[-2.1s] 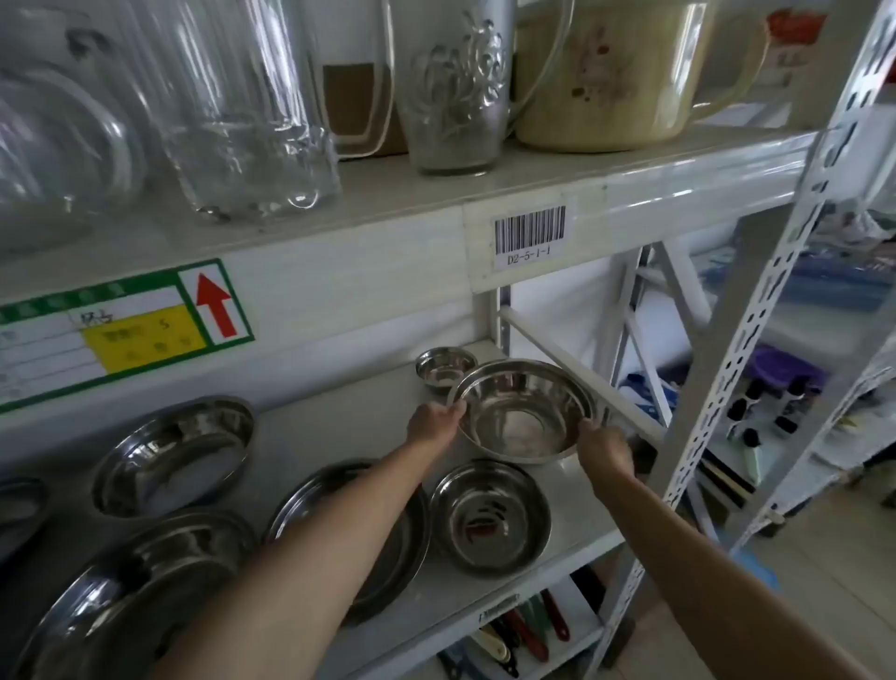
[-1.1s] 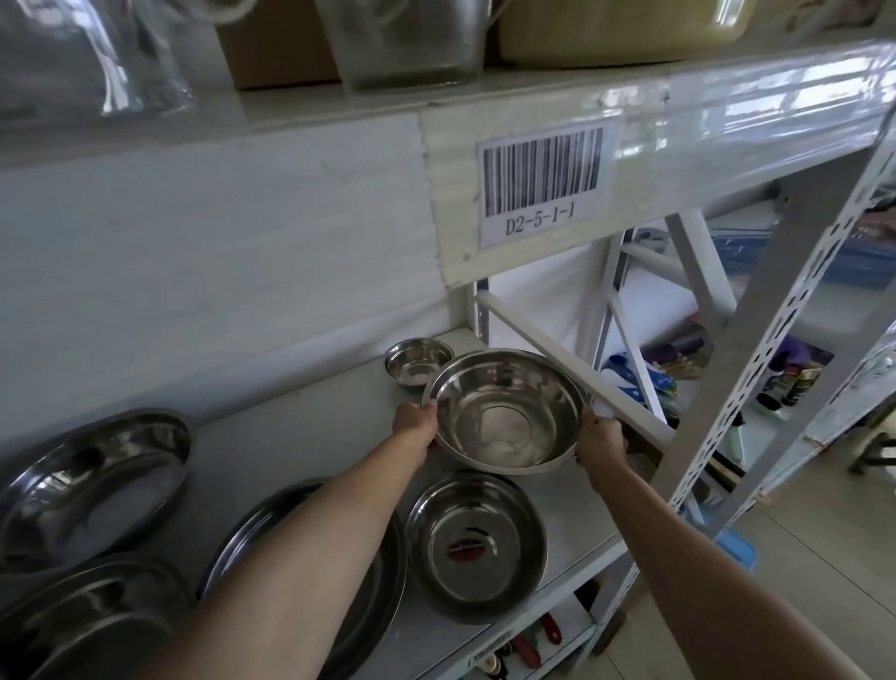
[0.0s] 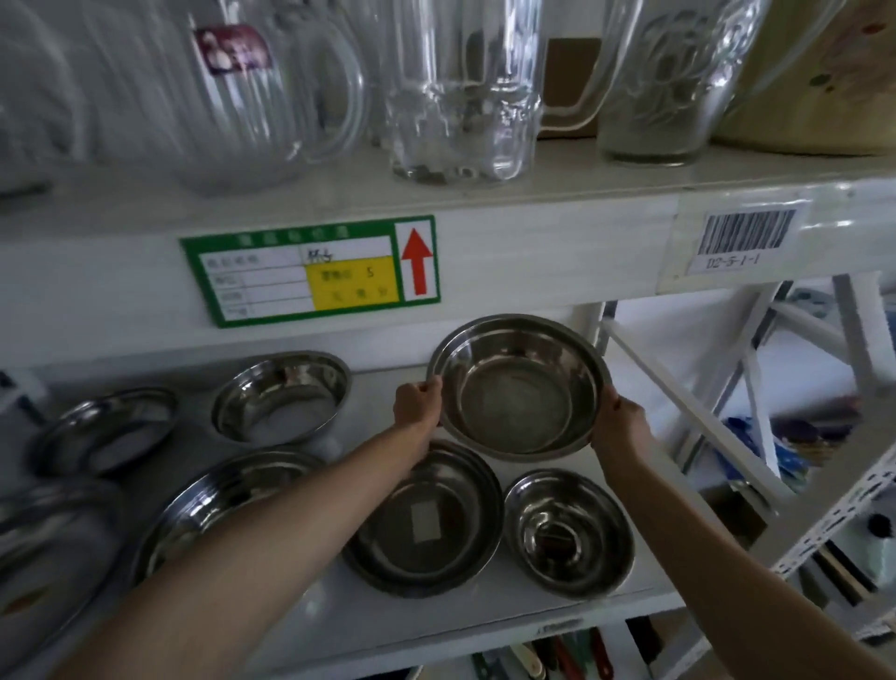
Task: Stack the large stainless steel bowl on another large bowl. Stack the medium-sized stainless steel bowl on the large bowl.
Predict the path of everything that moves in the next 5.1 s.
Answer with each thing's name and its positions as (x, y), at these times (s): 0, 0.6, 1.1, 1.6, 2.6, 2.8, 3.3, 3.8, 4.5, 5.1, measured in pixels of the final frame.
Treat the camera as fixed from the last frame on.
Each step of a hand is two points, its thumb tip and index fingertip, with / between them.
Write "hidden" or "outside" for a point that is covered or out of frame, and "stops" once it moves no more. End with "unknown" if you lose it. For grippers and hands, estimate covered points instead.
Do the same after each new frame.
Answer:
large steel bowl: (518, 387) (369, 414) (261, 498) (257, 528) (277, 547) stops
medium steel bowl: (281, 398) (281, 398) (281, 398) (281, 398) (281, 398) (281, 398) (289, 400) (297, 399) (265, 381) (253, 476)
left hand: (438, 374)/(447, 402) (261, 434)/(275, 447) (123, 548)/(134, 561) (119, 578)/(127, 608) (167, 465)/(174, 461) (184, 432)/(192, 447) (208, 406)/(227, 430) (225, 415)/(231, 421) (160, 409)/(173, 409) (106, 548)/(111, 549)
right hand: (605, 391)/(591, 420) (450, 396)/(439, 434) (341, 453)/(343, 473) (330, 491)/(332, 499) (322, 409)/(328, 435) (329, 403)/(329, 425) (348, 391)/(351, 409) (346, 393)/(353, 409) (324, 371)/(321, 391) (324, 450)/(324, 473)

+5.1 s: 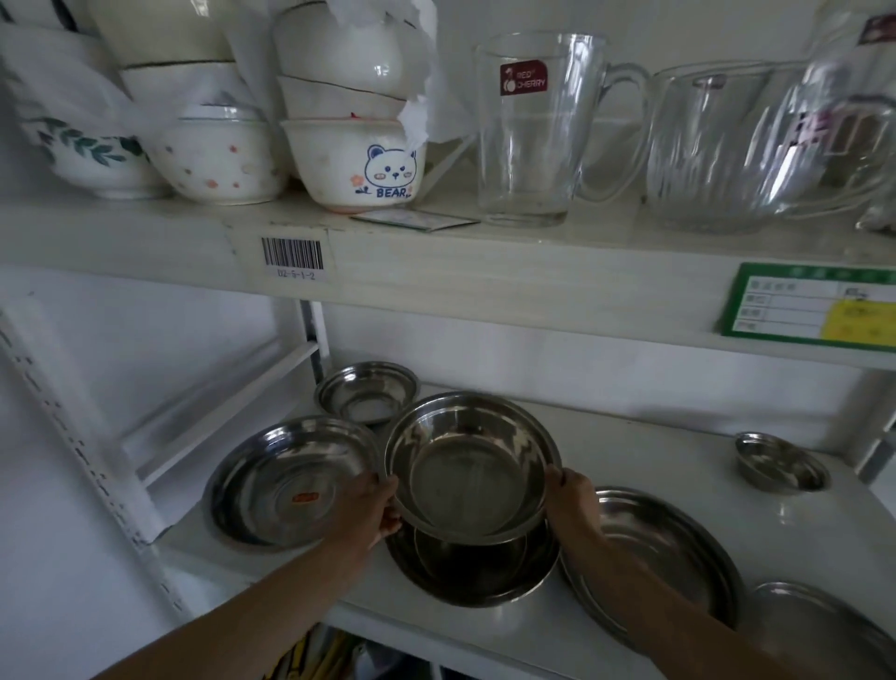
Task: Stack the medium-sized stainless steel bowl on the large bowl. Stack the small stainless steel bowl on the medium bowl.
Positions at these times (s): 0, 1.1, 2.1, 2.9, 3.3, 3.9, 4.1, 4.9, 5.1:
medium steel bowl: (472, 467) (469, 518) (456, 524) (441, 516) stops
small wide-rimmed steel bowl: (367, 393) (367, 393) (367, 393) (367, 393) (364, 392) (365, 394) (369, 387) (425, 358) (466, 375)
left hand: (394, 481)/(399, 483) (400, 539)/(392, 527) (371, 532)/(374, 543) (317, 379)/(318, 392) (313, 370)/(315, 395) (320, 395)/(311, 397) (321, 392)/(315, 393) (376, 372)/(369, 369) (419, 394)/(406, 389)
right hand: (555, 467)/(546, 488) (553, 514)/(554, 509) (533, 504)/(547, 503) (407, 386)/(411, 409) (403, 403)/(409, 416) (402, 405)/(403, 412) (404, 406)/(410, 413) (489, 379)/(482, 385) (540, 394)/(531, 402)

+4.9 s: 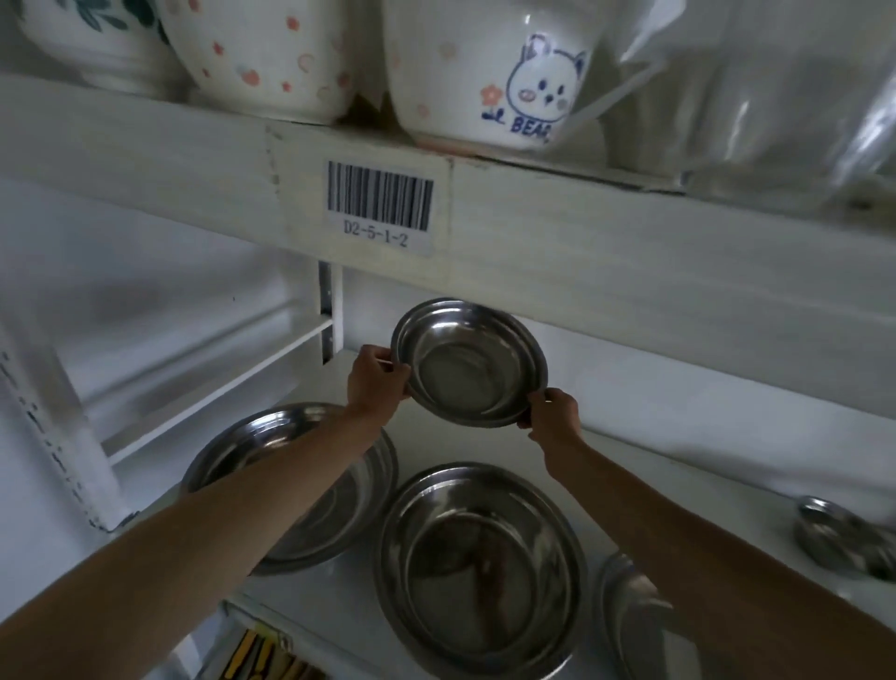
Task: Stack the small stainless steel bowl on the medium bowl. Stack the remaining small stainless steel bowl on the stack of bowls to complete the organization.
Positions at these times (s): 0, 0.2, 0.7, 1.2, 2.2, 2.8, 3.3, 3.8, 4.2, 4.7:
small wide-rimmed steel bowl: (468, 362) (518, 392) (692, 558) (711, 649) (706, 668) stops
tiny steel bowl: (846, 537) (846, 537) (846, 537) (846, 537) (846, 537) (846, 537) (846, 537) (850, 540) (867, 557) outside
left hand: (405, 368)/(396, 363) (458, 405)/(442, 397) (632, 595)/(615, 582) outside/(644, 666) outside outside outside outside outside outside
right hand: (535, 396)/(524, 400) (600, 427)/(586, 434) (804, 599)/(808, 629) outside outside outside (869, 571)/(866, 579) (852, 572)/(847, 569) (879, 596)/(867, 592) outside

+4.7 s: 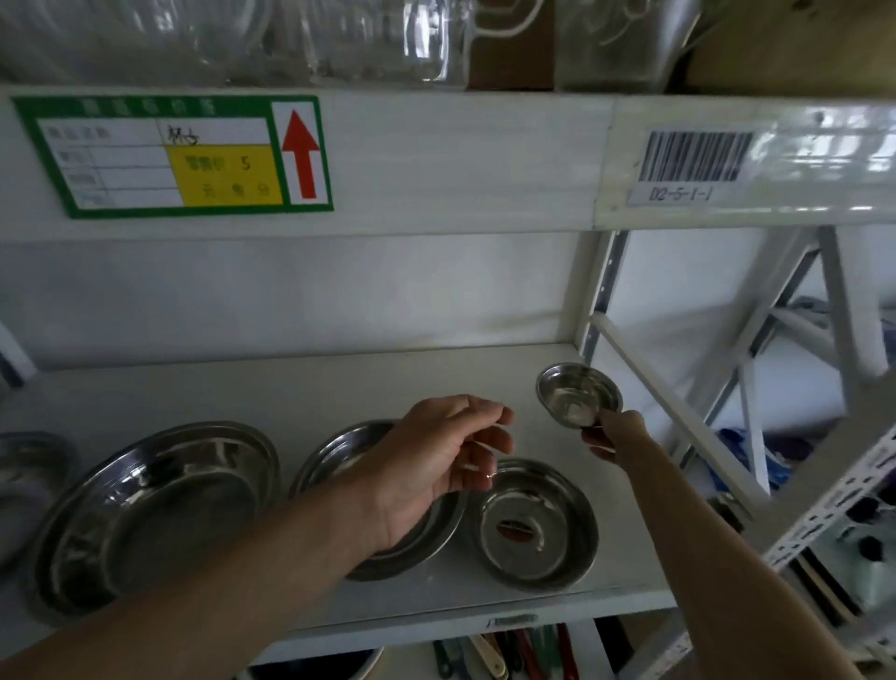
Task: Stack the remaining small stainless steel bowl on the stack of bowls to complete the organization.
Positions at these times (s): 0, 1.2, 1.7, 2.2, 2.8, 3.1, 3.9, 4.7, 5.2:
medium steel bowl: (154, 516) (154, 516) (154, 516) (154, 516) (154, 516) (175, 517) (99, 444) outside outside
tiny steel bowl: (578, 395) (642, 501) stops
left hand: (501, 409)/(520, 420) (546, 436)/(567, 448) (473, 425)/(493, 435) (229, 446)/(240, 449) outside (24, 568)/(44, 571) outside outside outside
right hand: (595, 418)/(591, 421) (682, 530)/(687, 534) (636, 452)/(645, 472) (379, 410)/(389, 423) (251, 439)/(266, 454) (253, 441)/(267, 457) (181, 361)/(186, 372) (27, 434)/(48, 446) (21, 444)/(62, 444)

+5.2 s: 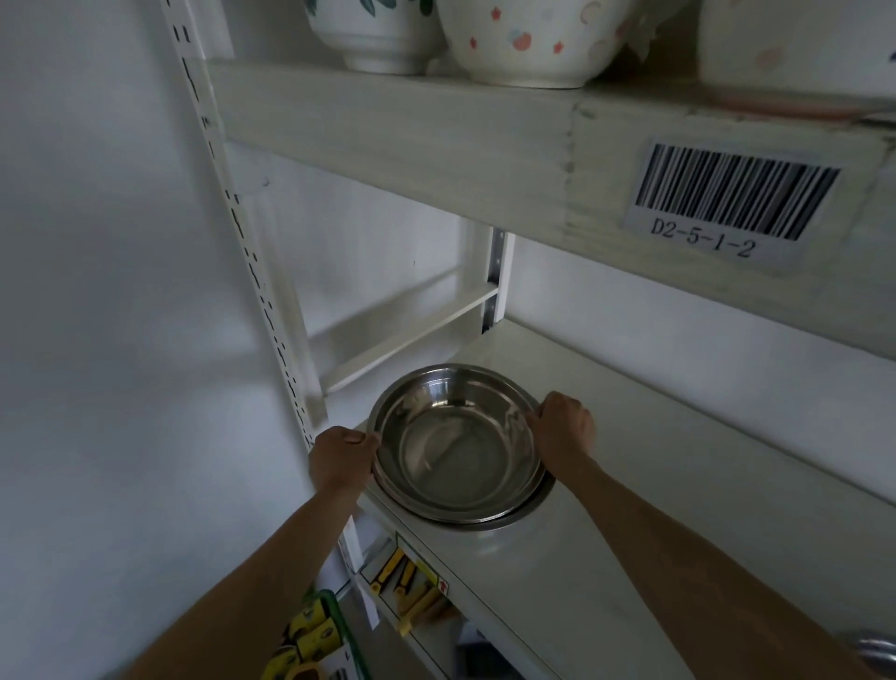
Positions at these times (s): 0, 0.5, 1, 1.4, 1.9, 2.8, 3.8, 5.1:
medium steel bowl: (456, 443) (460, 447) (471, 460) (533, 502) (609, 578) outside stops
small wide-rimmed steel bowl: (868, 656) (868, 656) (868, 656) (868, 656) (868, 656) (868, 656) outside (719, 565)
wide steel basin with orange sticker: (469, 522) (469, 522) (468, 541) (531, 601) outside outside stops
left hand: (378, 432)/(376, 446) (381, 437)/(380, 450) (392, 437)/(393, 458) (446, 456)/(448, 470) (502, 485)/(498, 490) (737, 589)/(722, 570) outside (570, 503)/(582, 514)
right hand: (526, 403)/(544, 418) (533, 405)/(550, 415) (558, 434)/(561, 454) (632, 495)/(631, 510) (716, 589)/(712, 609) outside outside (772, 600)/(754, 627)

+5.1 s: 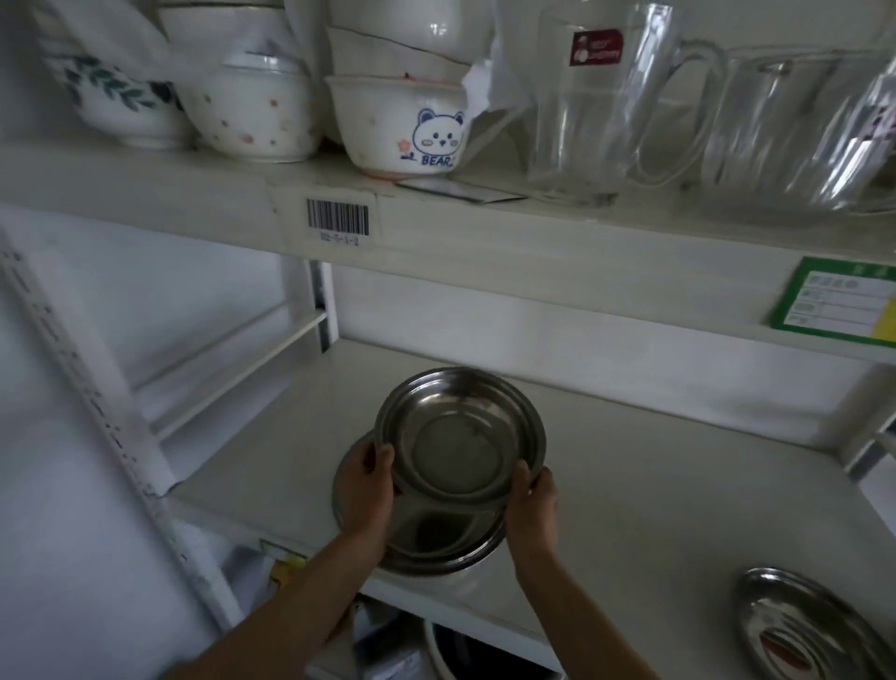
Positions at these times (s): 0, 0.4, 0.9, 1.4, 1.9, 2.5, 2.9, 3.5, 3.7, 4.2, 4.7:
medium steel bowl: (431, 533) (431, 533) (431, 533) (431, 533) (424, 538) (465, 556) (535, 573) (556, 582) (564, 574) stops
small wide-rimmed steel bowl: (459, 436) (427, 470) (425, 481) (425, 488) (424, 489) (464, 500) (533, 512) (553, 519) stops
wide steel basin with orange sticker: (424, 565) (424, 565) (424, 565) (424, 565) (425, 554) (466, 571) (538, 589) (559, 598) (568, 589) stops
left hand: (387, 446)/(395, 449) (365, 474)/(364, 485) (367, 490)/(349, 488) (359, 495)/(344, 482) (358, 467)/(360, 474) (400, 475)/(396, 471) (469, 479)/(464, 476) (488, 470)/(468, 457) (520, 448)/(497, 430) (721, 539)/(708, 517) (761, 612)/(709, 595)
right hand: (517, 462)/(513, 484) (489, 487)/(498, 486) (484, 501)/(501, 500) (486, 504)/(506, 494) (500, 464)/(502, 490) (546, 484)/(533, 510) (622, 511)/(610, 538) (643, 513)/(632, 529) (665, 500)/(657, 517) (871, 561)/(859, 559) outside

